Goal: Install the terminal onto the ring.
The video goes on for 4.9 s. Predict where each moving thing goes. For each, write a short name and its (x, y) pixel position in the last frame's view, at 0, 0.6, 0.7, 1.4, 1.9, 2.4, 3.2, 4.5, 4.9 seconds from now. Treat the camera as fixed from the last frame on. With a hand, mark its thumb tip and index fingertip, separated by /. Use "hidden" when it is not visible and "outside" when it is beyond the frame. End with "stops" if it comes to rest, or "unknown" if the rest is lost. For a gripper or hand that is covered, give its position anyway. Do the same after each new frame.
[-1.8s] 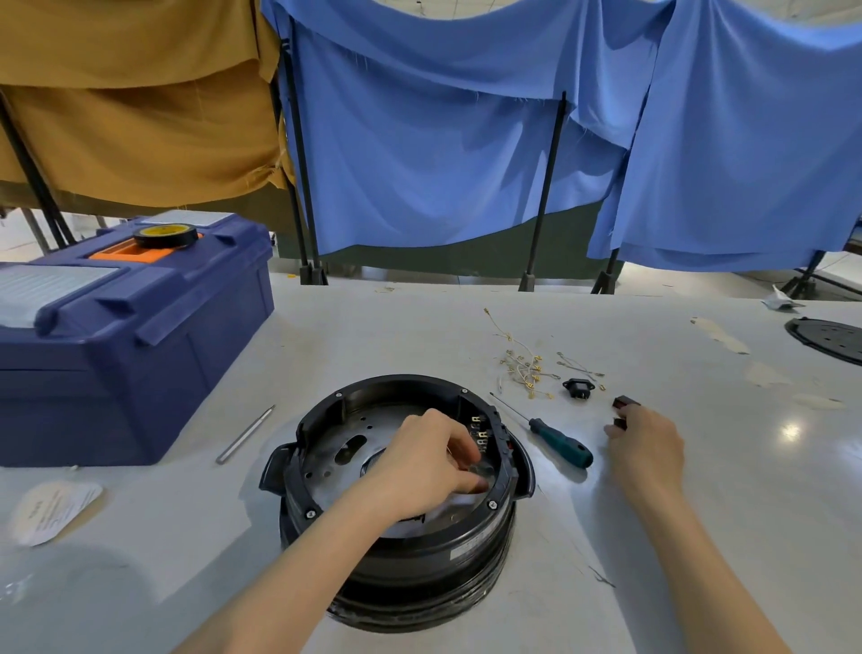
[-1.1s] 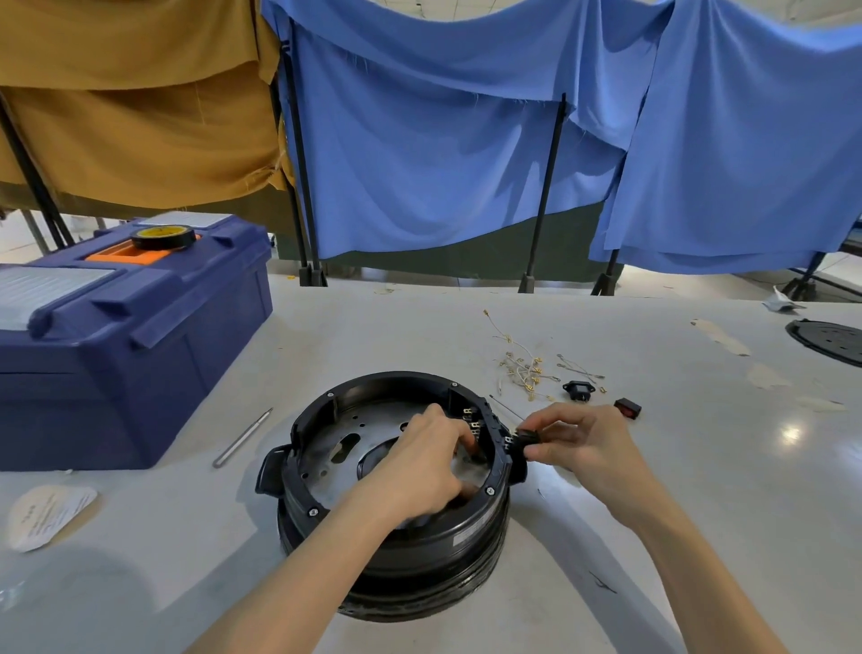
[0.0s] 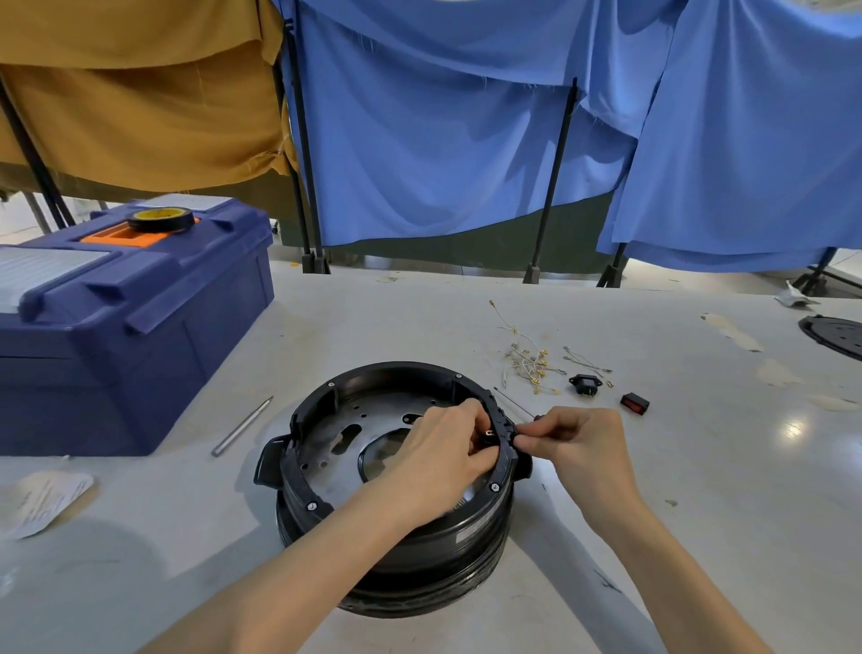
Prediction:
black and red terminal switch: (634, 403) (634, 403) (634, 403) (587, 408) (551, 411) (524, 448) (525, 453) stops
left hand: (500, 443)/(493, 434) (502, 441)/(494, 429) (495, 444)/(493, 429) (487, 459)/(486, 435) (490, 464)/(489, 447) (495, 456)/(497, 450) (493, 454)/(495, 449) stops
right hand: (514, 447)/(516, 440) (515, 449)/(509, 436) (524, 434)/(520, 420) (622, 420)/(616, 405) (562, 408)/(547, 395) (538, 448)/(526, 439) (539, 452)/(524, 443) (522, 466)/(526, 445) (520, 464)/(520, 458)

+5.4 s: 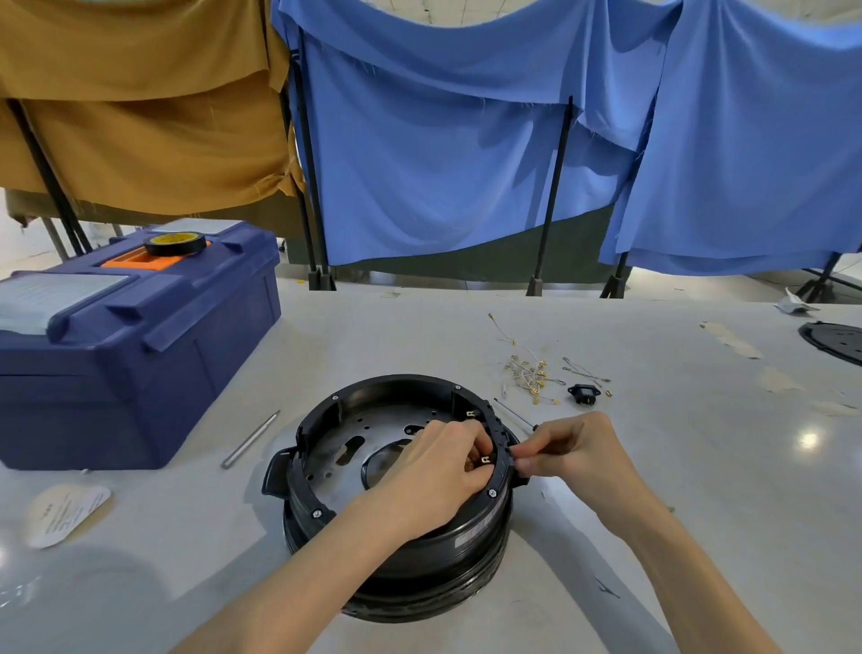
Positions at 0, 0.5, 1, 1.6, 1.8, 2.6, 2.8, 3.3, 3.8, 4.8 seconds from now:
round black cooker housing ring: (397, 490) (402, 481) (417, 483) (434, 488) (433, 488) (427, 481) stops
black power socket: (583, 394) (583, 394) (583, 394) (583, 394) (583, 394) (583, 394) (583, 394) (583, 394) (579, 392) (507, 389)
left hand: (501, 460)/(495, 454) (378, 396)/(385, 371) (354, 397)/(359, 371) (386, 398)/(365, 374) (365, 392)/(371, 384) (378, 405)/(371, 388) (349, 402)/(342, 419) (377, 403)/(358, 393) (414, 397)/(403, 364) (502, 371)/(502, 393)
right hand: (517, 472)/(514, 461) (472, 455)/(475, 415) (491, 435)/(487, 401) (487, 385)/(488, 361) (507, 446)/(527, 434) (510, 431)/(499, 419) (495, 390)/(488, 385) (512, 426)/(474, 408) (585, 398)/(574, 387) (492, 403)/(500, 380)

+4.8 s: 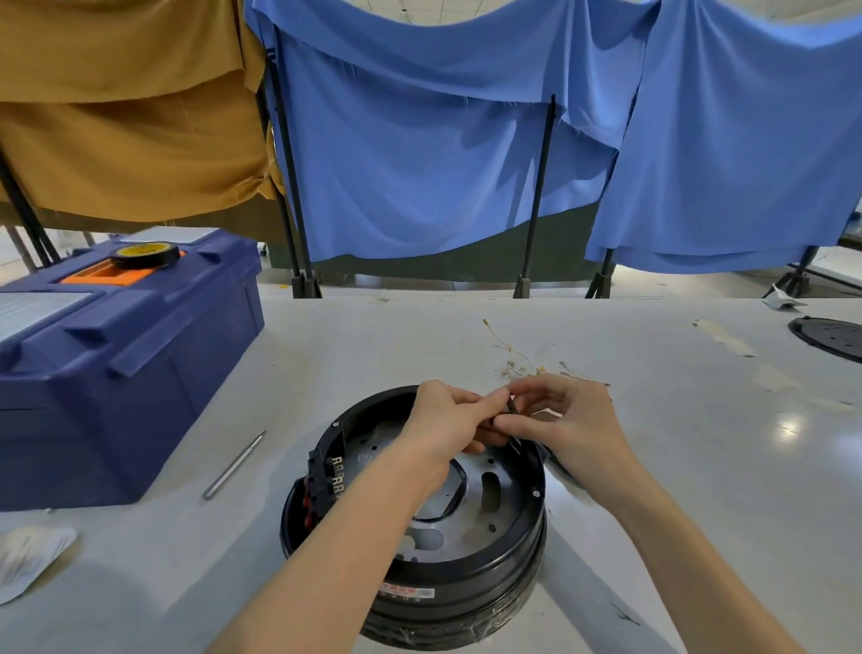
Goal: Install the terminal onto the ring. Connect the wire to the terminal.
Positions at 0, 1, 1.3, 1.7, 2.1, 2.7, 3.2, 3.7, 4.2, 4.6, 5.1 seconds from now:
round black cooker housing ring: (423, 510) (420, 516) (421, 518) (420, 519) (420, 519) (419, 520) (426, 517) (463, 513) (474, 499) stops
black power socket: (512, 407) (515, 435) (519, 436) (516, 441) (518, 441) (515, 447) (510, 449) (554, 466) (563, 462) stops
white wire with brass connectors: (516, 361) (516, 361) (516, 361) (516, 361) (516, 361) (516, 361) (516, 361) (516, 361) (516, 361) (519, 364) (529, 345)
left hand: (504, 386)/(505, 409) (520, 419)/(513, 438) (525, 416)/(514, 433) (524, 420)/(514, 440) (524, 421)/(505, 444) (520, 429)/(495, 451) (378, 398)/(367, 389) (407, 411)/(418, 401) (414, 407)/(434, 399) (412, 407)/(430, 399) (425, 405)/(430, 399)
right hand: (495, 422)/(503, 397) (535, 422)/(510, 412) (533, 420)/(509, 412) (518, 407)/(498, 410) (516, 415)/(497, 404) (516, 423)/(498, 411) (508, 428)/(495, 408) (550, 424)/(546, 423) (525, 367)/(511, 361) (533, 361)/(519, 367) (544, 347)/(535, 330)

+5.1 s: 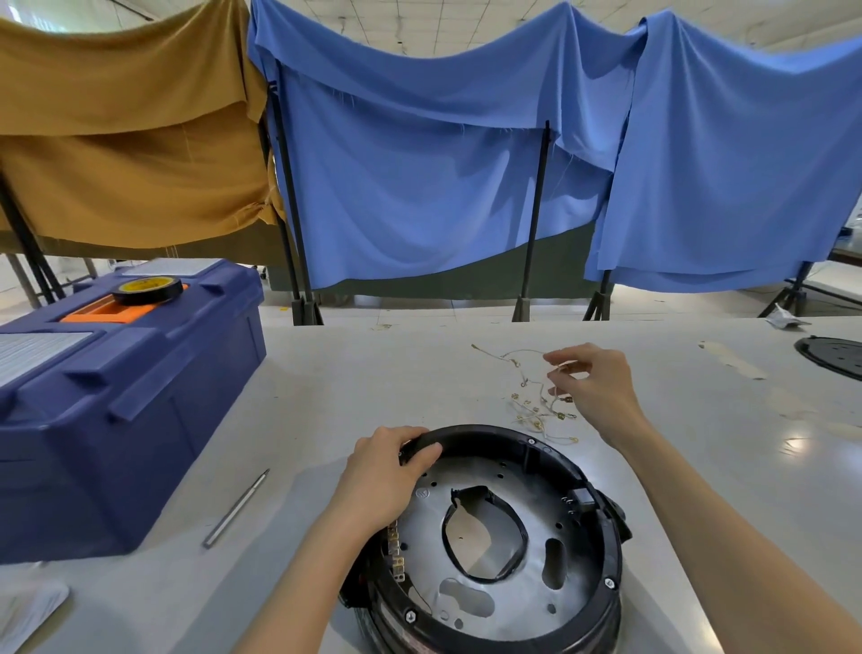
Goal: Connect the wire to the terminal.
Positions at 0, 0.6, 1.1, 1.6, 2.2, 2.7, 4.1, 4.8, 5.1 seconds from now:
round black cooker housing ring: (490, 545) (487, 558) (487, 558) (487, 558) (487, 558) (487, 558) (489, 571) stops
white wire with brass connectors: (539, 375) (491, 399) (505, 399) (558, 357) (515, 425) (528, 472) (437, 545) (431, 546) (430, 538)
left hand: (435, 442)/(439, 434) (468, 388)/(468, 390) (457, 391)/(470, 394) (499, 418)/(479, 453) (466, 380)/(465, 390) (439, 429)/(439, 435) (384, 471)/(373, 506) (384, 484)/(382, 511) (383, 484)/(375, 512)
right hand: (555, 376)/(545, 359) (488, 396)/(491, 359) (506, 393)/(516, 370) (557, 348)/(563, 331) (527, 382)/(505, 368) (494, 405)/(483, 414) (416, 513)/(417, 511) (417, 508)/(416, 511) (413, 492)/(411, 486)

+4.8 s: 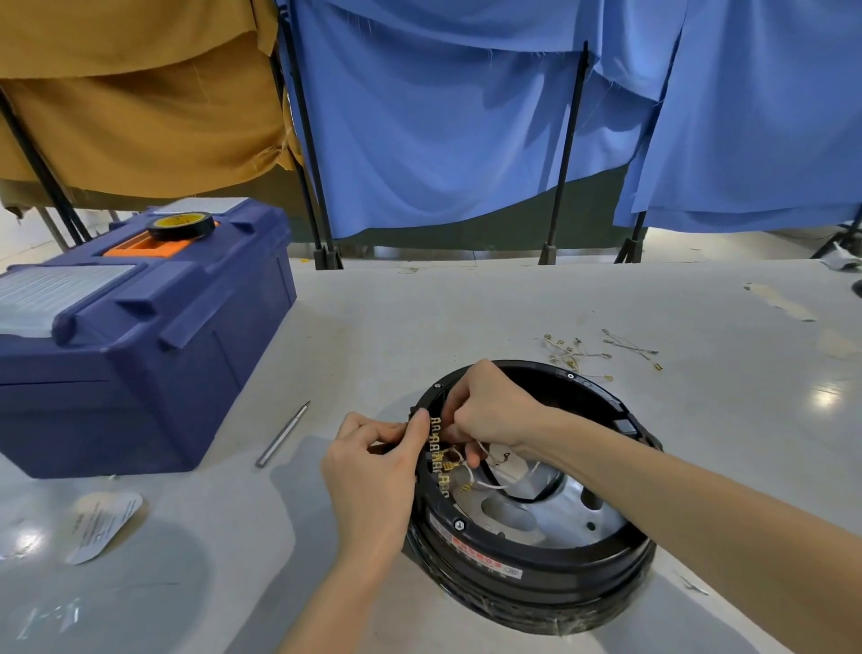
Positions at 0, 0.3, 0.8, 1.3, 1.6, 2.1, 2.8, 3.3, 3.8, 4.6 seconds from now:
left hand: (426, 410)/(425, 434) (425, 409)/(419, 434) (431, 420)/(414, 447) (425, 425)/(414, 462) (425, 425)/(413, 461) (421, 425)/(411, 469) (420, 426)/(411, 472) (419, 426)/(409, 476) (417, 426)/(411, 471) (419, 427)/(411, 481)
right hand: (456, 434)/(454, 438) (453, 419)/(450, 414) (450, 454)/(444, 452) (452, 457)/(446, 450) (453, 454)/(445, 449) (449, 458)/(448, 452) (457, 448)/(456, 453) (462, 446)/(458, 446) (454, 446)/(473, 462) (460, 455)/(459, 457)

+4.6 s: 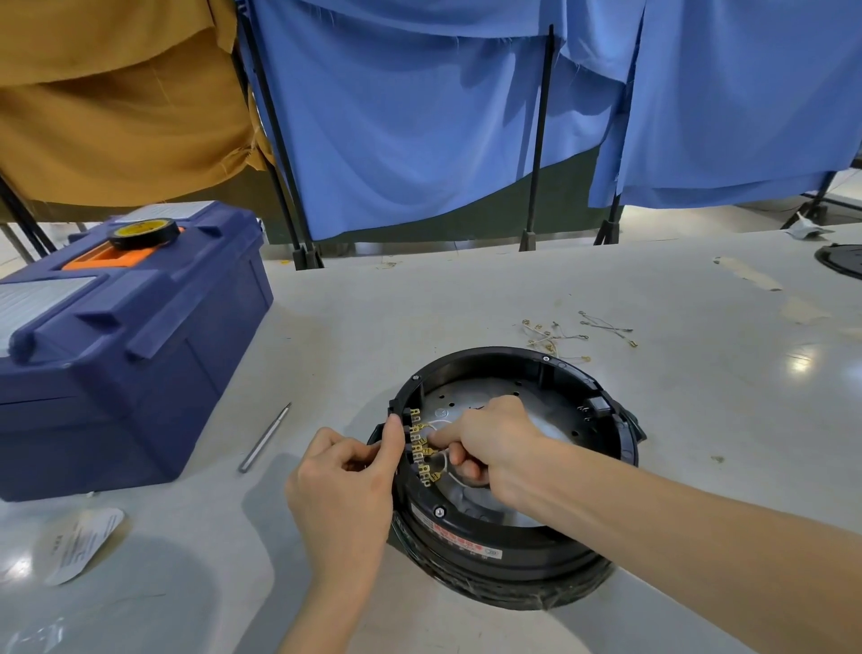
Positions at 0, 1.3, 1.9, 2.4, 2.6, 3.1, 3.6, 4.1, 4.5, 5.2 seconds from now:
left hand: (398, 420)/(393, 473) (395, 421)/(391, 473) (394, 421)/(390, 472) (395, 422)/(391, 475) (397, 423)/(392, 477) (395, 421)/(393, 477) (396, 422)/(396, 453) (395, 421)/(396, 461) (397, 423)/(395, 463) (402, 429)/(398, 446)
right hand: (441, 445)/(440, 446) (441, 443)/(444, 445) (431, 444)/(429, 445) (435, 449)/(426, 448) (441, 452)/(428, 450) (435, 455)/(428, 449) (439, 451)/(428, 451) (437, 452)/(431, 453) (438, 473)/(465, 463) (440, 463)/(444, 467)

